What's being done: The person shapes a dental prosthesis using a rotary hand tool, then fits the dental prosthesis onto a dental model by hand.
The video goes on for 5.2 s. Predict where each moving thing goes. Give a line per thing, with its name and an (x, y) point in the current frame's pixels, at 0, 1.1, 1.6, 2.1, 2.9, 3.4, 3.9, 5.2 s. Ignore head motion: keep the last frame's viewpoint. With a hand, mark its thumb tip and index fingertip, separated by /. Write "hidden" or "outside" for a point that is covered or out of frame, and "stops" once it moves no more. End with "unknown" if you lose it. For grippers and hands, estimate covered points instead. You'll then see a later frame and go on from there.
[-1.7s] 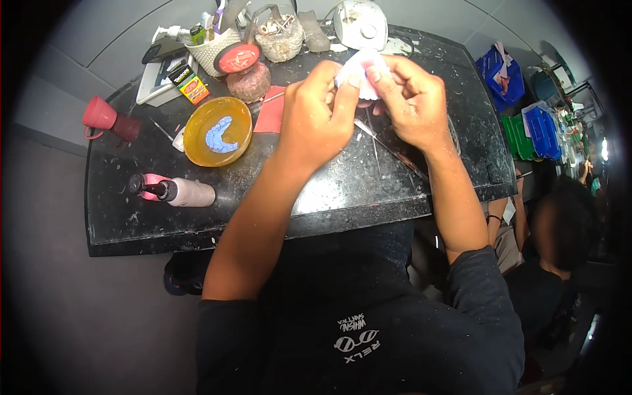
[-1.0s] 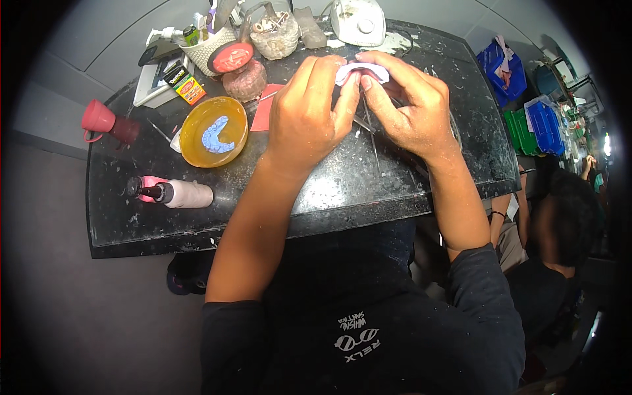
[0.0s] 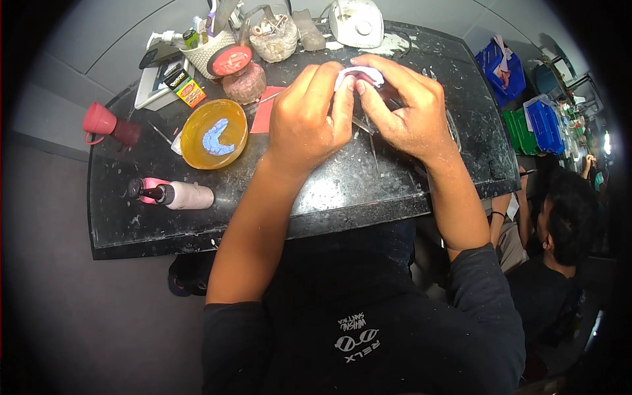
pale blue dental model with pink wax plate: (359, 76) (343, 79) (340, 108) (341, 113) (341, 114) (339, 127) (337, 123) (327, 80)
left hand: (348, 81)/(343, 70) (335, 65)/(330, 70) (336, 88)/(348, 102) (336, 91)/(342, 117) (338, 92)/(342, 115) (338, 103)/(339, 116) (339, 102)/(346, 111) (313, 57)/(320, 63)
right hand: (360, 83)/(361, 57) (361, 86)/(352, 62) (349, 117)/(357, 77) (350, 122)/(357, 92) (350, 122)/(357, 93) (342, 143)/(351, 106) (345, 138)/(358, 105) (368, 82)/(349, 62)

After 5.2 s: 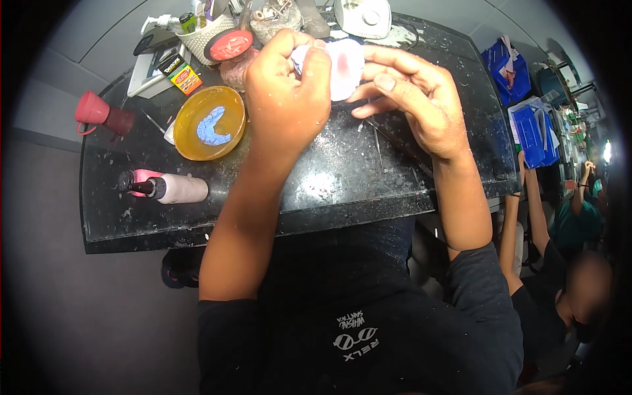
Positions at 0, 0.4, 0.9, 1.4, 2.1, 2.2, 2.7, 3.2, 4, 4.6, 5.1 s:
pale blue dental model with pink wax plate: (334, 68) (346, 68) (355, 63) (358, 62) (366, 65) (368, 65) (362, 71) (344, 91) (338, 99) (341, 107) (342, 116)
left hand: (320, 44)/(326, 50) (351, 52)/(343, 47) (359, 66)/(350, 39) (363, 71)/(355, 42) (364, 71)/(359, 47) (363, 70)/(358, 47) (356, 65)/(353, 48) (308, 25)/(364, 66) (276, 24)/(361, 70) (287, 19)/(364, 77) (300, 33)/(354, 80)
right hand: (378, 73)/(358, 50) (382, 66)/(360, 51) (390, 58)/(368, 44) (389, 62)/(371, 43) (378, 71)/(368, 47) (380, 71)/(374, 45) (377, 72)/(375, 51) (360, 88)/(354, 103) (353, 106)/(358, 131) (346, 109)/(351, 133) (339, 115)/(346, 138)

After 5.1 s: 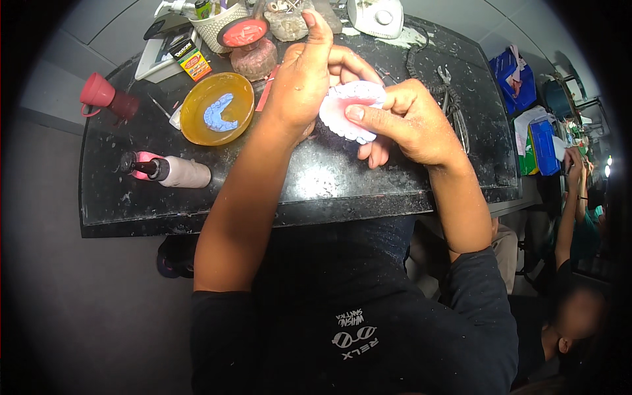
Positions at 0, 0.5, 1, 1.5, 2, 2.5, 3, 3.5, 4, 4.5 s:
pale blue dental model with pink wax plate: (352, 110) (353, 101) (355, 92) (368, 58) (348, 54) (357, 47) (356, 55) (356, 61) (348, 70) (351, 66)

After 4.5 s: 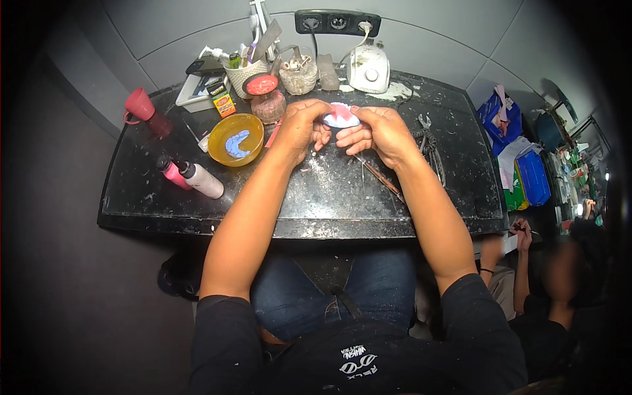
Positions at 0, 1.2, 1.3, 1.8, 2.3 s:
left hand: (329, 105)/(333, 110) (341, 109)/(340, 104) (339, 110)/(339, 106) (342, 110)/(335, 100) (346, 108)/(339, 90)

